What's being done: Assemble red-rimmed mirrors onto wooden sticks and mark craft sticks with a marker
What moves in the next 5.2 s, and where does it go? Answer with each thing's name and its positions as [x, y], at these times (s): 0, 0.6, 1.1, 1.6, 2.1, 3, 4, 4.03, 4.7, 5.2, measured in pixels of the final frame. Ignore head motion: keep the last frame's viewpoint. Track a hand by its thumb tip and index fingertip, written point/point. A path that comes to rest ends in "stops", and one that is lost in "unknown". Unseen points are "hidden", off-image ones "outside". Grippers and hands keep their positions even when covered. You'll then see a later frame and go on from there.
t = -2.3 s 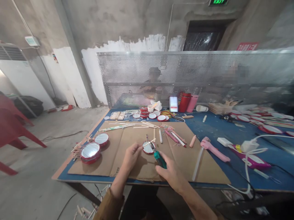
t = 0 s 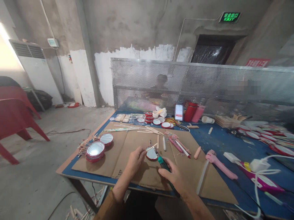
thin wooden stick: [151, 147] [150, 148] [149, 147] [148, 147] [149, 148] [150, 149] [150, 149] [150, 149] [149, 151] [140, 147]
left hand: [146, 151]/[144, 156] [146, 151]/[144, 158] [145, 149]/[143, 157] [144, 150]/[142, 158] [145, 150]/[144, 159] [147, 152]/[143, 157] [145, 151]/[143, 159] [145, 151]/[142, 159] [146, 151]/[144, 160] [138, 148]/[139, 156]
right hand: [160, 168]/[156, 160] [159, 167]/[158, 168] [159, 164]/[157, 164] [158, 165]/[154, 162] [157, 166]/[152, 161] [158, 165]/[154, 163] [158, 166]/[156, 168] [157, 166]/[155, 167] [160, 164]/[155, 163] [166, 156]/[156, 157]

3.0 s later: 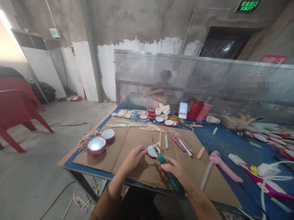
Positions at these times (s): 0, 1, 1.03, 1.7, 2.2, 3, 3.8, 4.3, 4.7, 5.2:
green-handled cutting pliers: [166, 166] [165, 166] [165, 165] [166, 168] [168, 163] [172, 169] [166, 148] [164, 147] [187, 131] [190, 136]
thin wooden stick: [152, 147] [152, 147] [152, 147] [151, 148] [142, 144] hidden hidden hidden hidden hidden
left hand: [149, 150]/[144, 154] [147, 148]/[144, 156] [147, 148]/[144, 156] [148, 149]/[145, 157] [140, 145]/[141, 153] [142, 130]/[142, 133] [156, 134]/[152, 132] [153, 130]/[151, 131] [147, 127]/[148, 127] [147, 128]/[146, 131]
right hand: [160, 164]/[156, 161] [160, 165]/[157, 166] [159, 165]/[156, 165] [162, 163]/[157, 161] [169, 156]/[158, 156] [173, 161]/[162, 159] [163, 151]/[165, 147] [165, 151]/[167, 143] [188, 135]/[191, 130] [193, 130]/[192, 130]

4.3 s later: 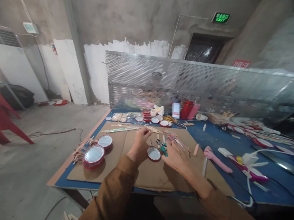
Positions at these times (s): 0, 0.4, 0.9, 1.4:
green-handled cutting pliers: [164, 149] [182, 131] [184, 135] [186, 135]
left hand: [151, 132]/[149, 134] [145, 130]/[146, 130] [145, 131]/[144, 134] [148, 132]/[145, 135]
right hand: [165, 152]/[166, 145] [183, 134]/[185, 129] [187, 130]/[186, 130] [220, 160]/[222, 162]

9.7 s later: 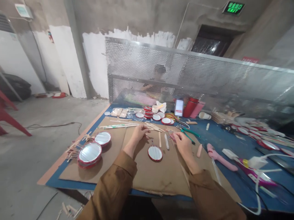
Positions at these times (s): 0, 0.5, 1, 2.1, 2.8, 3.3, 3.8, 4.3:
small red-rimmed round mirror: [155, 153] [155, 152] [155, 150] [152, 147] stops
right hand: [173, 132]/[172, 135] [151, 156]/[155, 141] [152, 154]/[154, 138] [150, 149]/[153, 135] stops

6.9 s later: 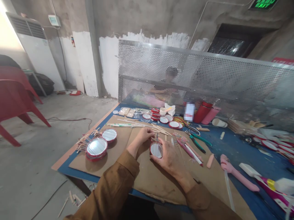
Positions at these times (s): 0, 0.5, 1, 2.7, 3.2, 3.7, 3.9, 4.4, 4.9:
small red-rimmed round mirror: [157, 150] [157, 150] [157, 150] [118, 130] [110, 134] stops
right hand: [153, 153]/[157, 138] [153, 153]/[157, 138] [153, 153]/[157, 138] [119, 139]/[110, 120] [109, 135]/[101, 124] [161, 120]/[161, 126] [151, 136]/[149, 137] [150, 134]/[148, 134] [157, 133]/[159, 128]

